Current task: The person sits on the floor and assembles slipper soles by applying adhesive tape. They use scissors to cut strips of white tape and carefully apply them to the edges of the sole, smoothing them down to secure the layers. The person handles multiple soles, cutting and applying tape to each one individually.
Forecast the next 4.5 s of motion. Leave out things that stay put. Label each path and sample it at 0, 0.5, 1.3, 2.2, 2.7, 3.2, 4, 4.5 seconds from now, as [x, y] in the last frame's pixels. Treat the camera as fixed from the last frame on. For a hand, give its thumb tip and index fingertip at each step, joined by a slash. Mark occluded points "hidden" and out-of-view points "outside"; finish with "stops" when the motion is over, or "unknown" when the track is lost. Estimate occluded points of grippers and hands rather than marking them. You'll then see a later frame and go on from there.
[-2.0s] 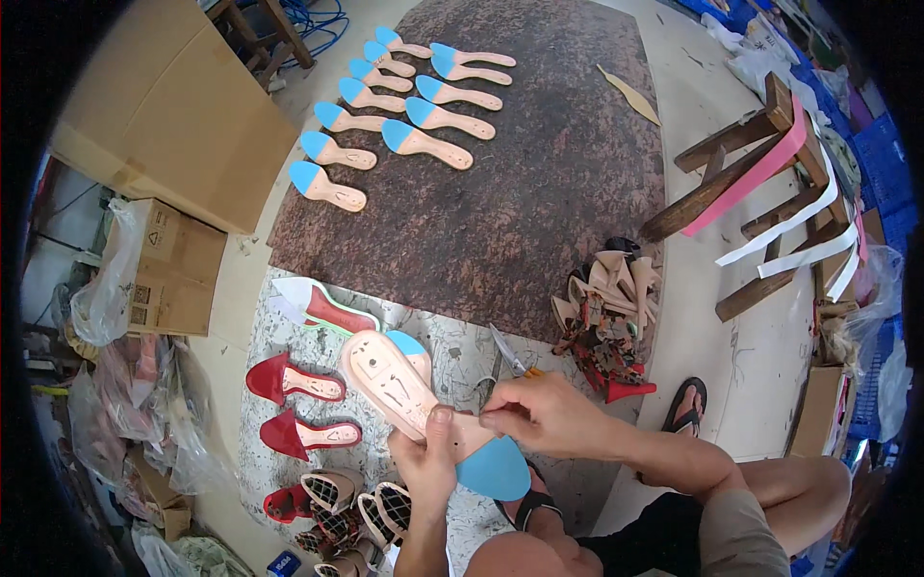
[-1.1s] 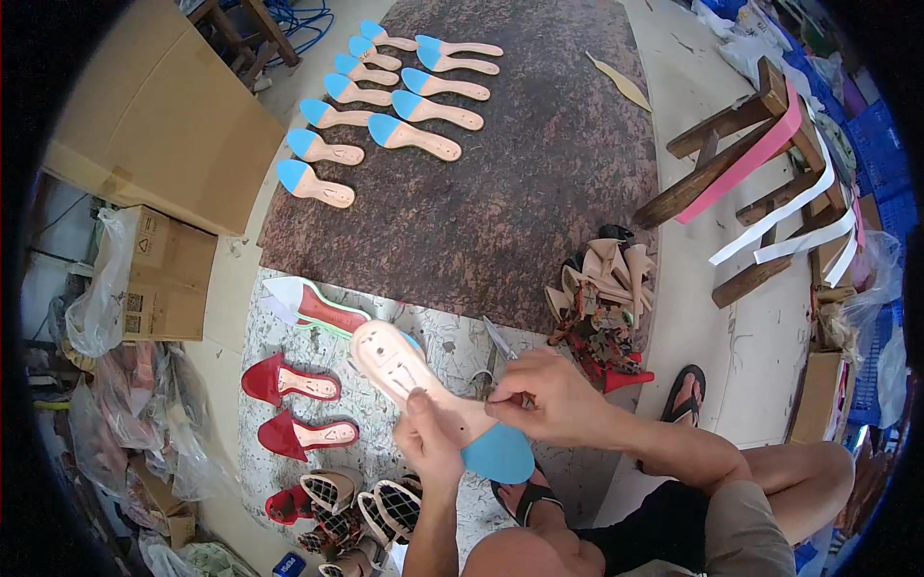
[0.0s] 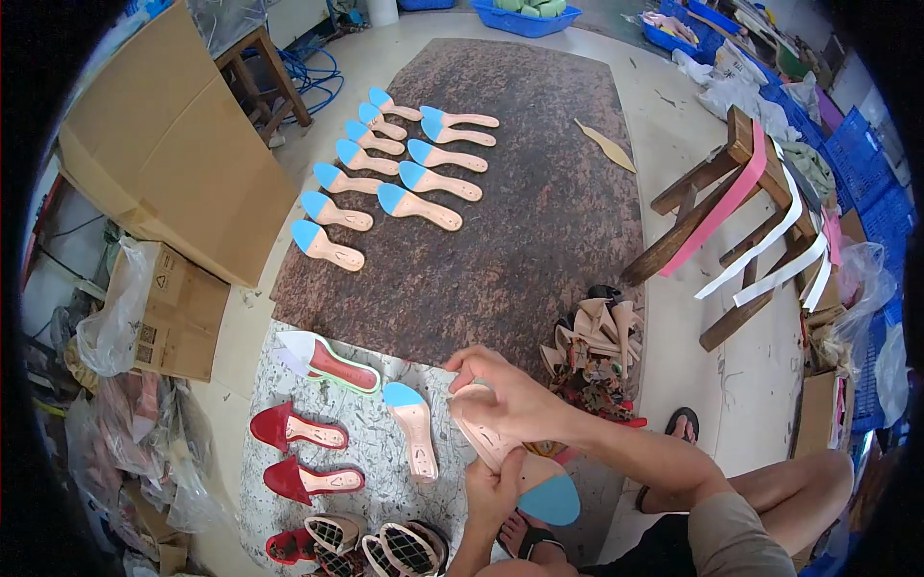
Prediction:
beige sole with blue toe: [513, 454] [514, 453] [467, 460] [423, 431] [487, 413] [493, 350] [467, 278] [467, 278]
beige sole with blue toe: [413, 428] [413, 428] [413, 428] [413, 428] [413, 428] [413, 428] [415, 310] [442, 311]
left hand: [516, 452]/[517, 450] [491, 446]/[513, 426] [504, 479]/[489, 470] [407, 399]/[424, 429] [420, 418]/[460, 385] [432, 406]/[415, 395] [418, 311]/[409, 320] [432, 302]/[420, 284]
right hand: [458, 410]/[460, 392] [476, 409]/[478, 382] [513, 453]/[529, 443] [498, 462]/[495, 451] [504, 389]/[503, 402] [504, 415]/[504, 404] [589, 324]/[587, 304] [812, 292]/[815, 270]

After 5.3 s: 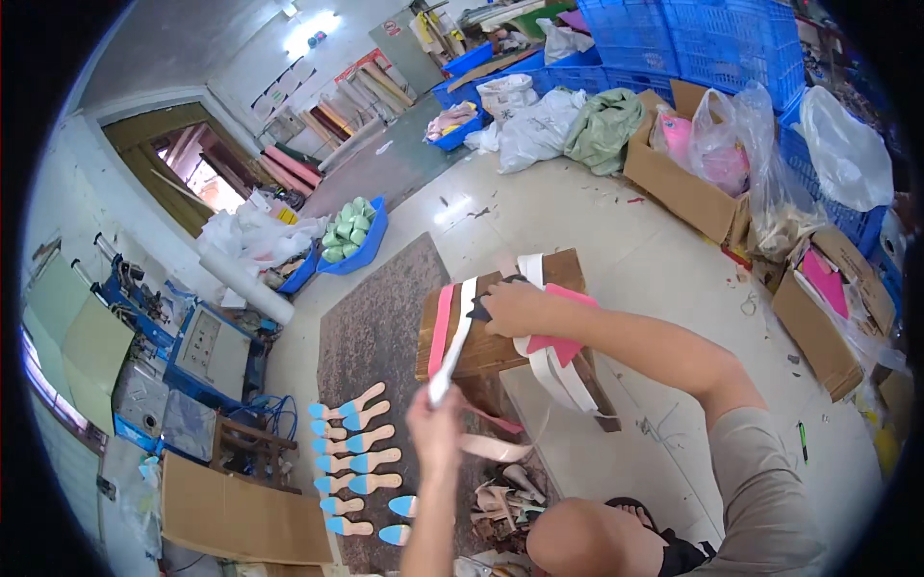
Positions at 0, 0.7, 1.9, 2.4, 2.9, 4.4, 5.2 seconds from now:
beige sole with blue toe: [348, 527] [348, 527] [348, 527] [348, 527] outside outside outside
long white tape strip: [446, 372] [399, 446] hidden hidden hidden outside [513, 569]
left hand: [454, 383]/[452, 383] [378, 567]/[391, 573] [361, 536]/[366, 538] [355, 525]/[356, 524] outside outside/[451, 575] outside
right hand: [494, 330]/[494, 308] [400, 381]/[371, 386] unknown

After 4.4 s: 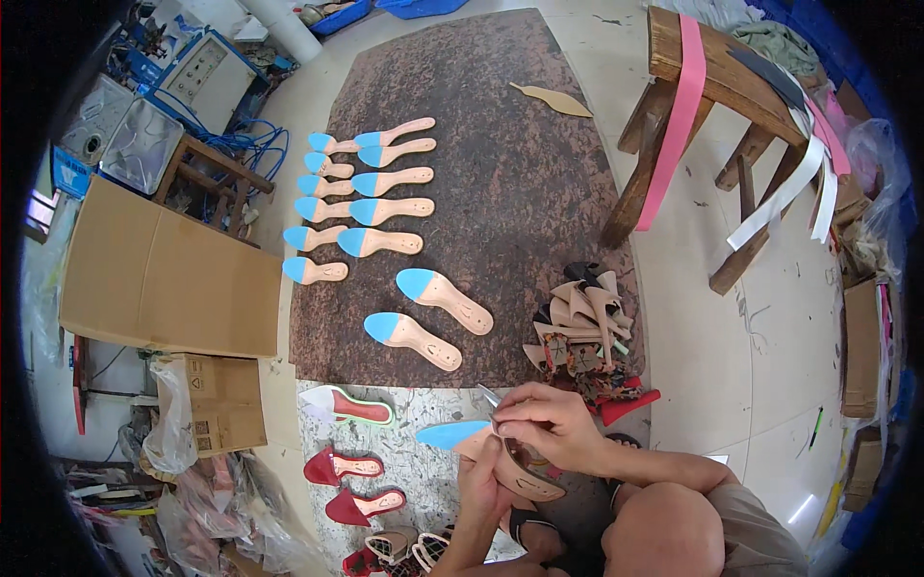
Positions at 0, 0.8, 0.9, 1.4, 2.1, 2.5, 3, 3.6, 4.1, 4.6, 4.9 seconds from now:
beige sole with blue toe: [488, 454] [482, 456] [485, 456] [499, 436] [498, 436] [506, 432] [453, 417] [395, 419] [418, 409] [486, 402] [492, 401]
long white tape strip: [537, 464] [618, 433] [622, 432] [632, 430] [637, 424] [636, 422] [616, 435] [553, 452] [602, 439] [572, 443] [580, 442]
left hand: [492, 438]/[498, 422] [464, 440]/[466, 427] [465, 440]/[469, 427] [485, 430]/[491, 411] [485, 429]/[496, 428] [447, 440]/[442, 396] [458, 424]/[482, 421] [381, 412]/[407, 410] [408, 408]/[438, 404] [482, 403]/[505, 406] [494, 401]/[517, 416]
right hand: [504, 428]/[503, 416] [505, 439]/[507, 434] [504, 441]/[508, 435] [501, 421]/[509, 418] [511, 446]/[515, 438] [511, 435]/[517, 434] [518, 448]/[516, 431] [524, 479]/[504, 454] [502, 435]/[507, 423] [498, 381]/[507, 382] [497, 356]/[499, 345]

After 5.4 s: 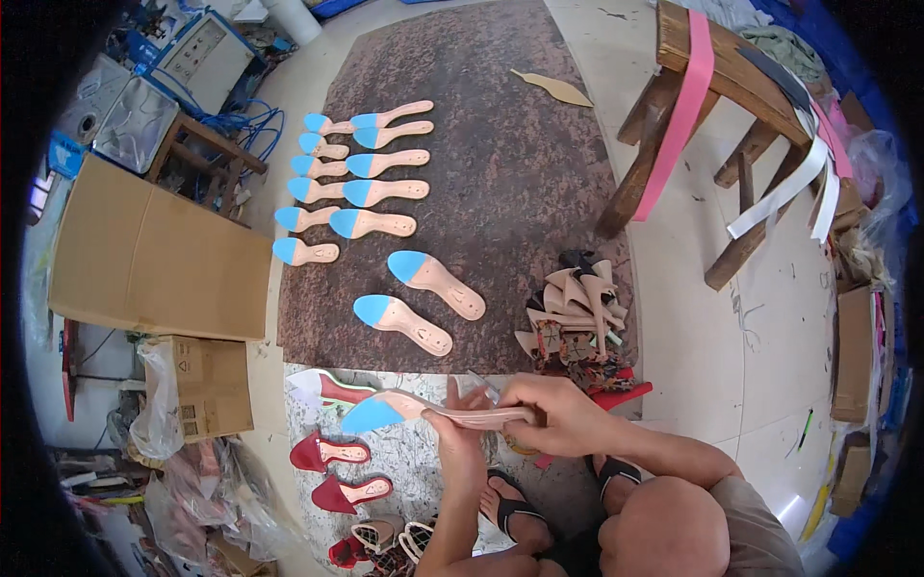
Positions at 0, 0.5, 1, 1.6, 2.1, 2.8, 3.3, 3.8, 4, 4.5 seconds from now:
beige sole with blue toe: [433, 413] [525, 460] [508, 488] [516, 475] [511, 474] [498, 451] [464, 459] [444, 455] [436, 460] [368, 510]
long white tape strip: [505, 415] [555, 450] [549, 427] [532, 445] [630, 408] [615, 415] [534, 456] [536, 467] [523, 456] [394, 424]
left hand: [431, 404]/[459, 384] [523, 467]/[519, 452] [522, 476]/[537, 469] [491, 434]/[516, 431] [481, 431]/[511, 428] [487, 425]/[504, 421] [458, 429]/[472, 432] [434, 430]/[451, 434] [423, 440]/[439, 437] [344, 484]/[357, 480]
right hand: [512, 428]/[507, 411] [558, 457]/[559, 441] [571, 401]/[575, 412] [542, 448]/[546, 446] [530, 457]/[536, 452] [522, 452]/[523, 442] [549, 459]/[557, 455] [551, 478]/[556, 474] [544, 464]/[548, 463] [471, 411]/[475, 389]

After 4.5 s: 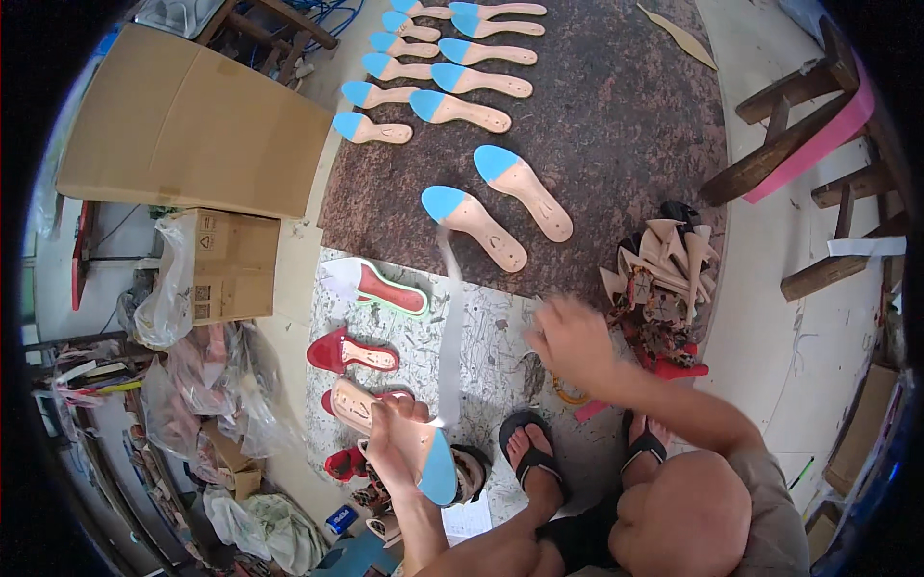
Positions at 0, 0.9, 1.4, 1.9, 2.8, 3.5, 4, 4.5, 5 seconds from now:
beige sole with blue toe: [397, 437] [487, 372] [484, 376] [486, 381] [503, 385] [569, 385] [589, 401] [592, 412] [579, 363]
long white tape strip: [452, 339] [521, 315] [522, 343] [527, 331] stops
yellow-handled scissors: [569, 387] [565, 402] [577, 409] [576, 366] [635, 412] stops
left hand: [374, 402]/[391, 399] [460, 346]/[482, 342] [468, 341]/[489, 344] [481, 357]/[489, 353] [483, 361]/[505, 353] [575, 358]/[586, 377] [608, 393]/[611, 388] [608, 400]/[609, 383] [583, 387]/[570, 343]
right hand: [537, 341]/[548, 318] [547, 432]/[548, 378] [562, 435]/[566, 384] [572, 387]/[579, 359] [569, 396]/[557, 377] [573, 327]/[574, 324] [562, 356]/[555, 317] [565, 348]/[566, 323] [637, 301]/[597, 312]

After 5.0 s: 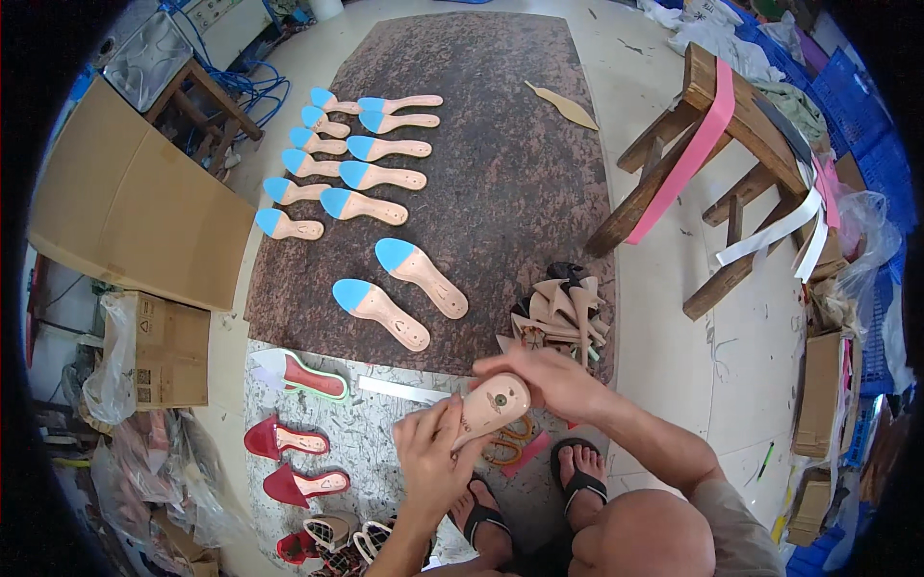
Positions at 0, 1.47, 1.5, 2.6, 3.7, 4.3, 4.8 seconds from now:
beige sole with blue toe: [474, 418] [464, 417] [458, 417] [402, 405] [364, 398] [387, 402] [388, 394]
long white tape strip: [410, 391] [410, 391] [410, 391] [410, 391] [435, 399] [457, 403] [484, 408]
left hand: [485, 440]/[462, 403] [450, 435]/[436, 455] [443, 431]/[437, 453] [377, 412]/[407, 403] [365, 404]/[378, 397] [390, 411]/[391, 405] [288, 251]/[287, 257]
right hand: [510, 356]/[480, 373] [480, 397]/[480, 383] [487, 377]/[482, 375] [465, 451]/[456, 408] [498, 414]/[493, 401] [536, 452]/[506, 437] [525, 492]/[504, 496]

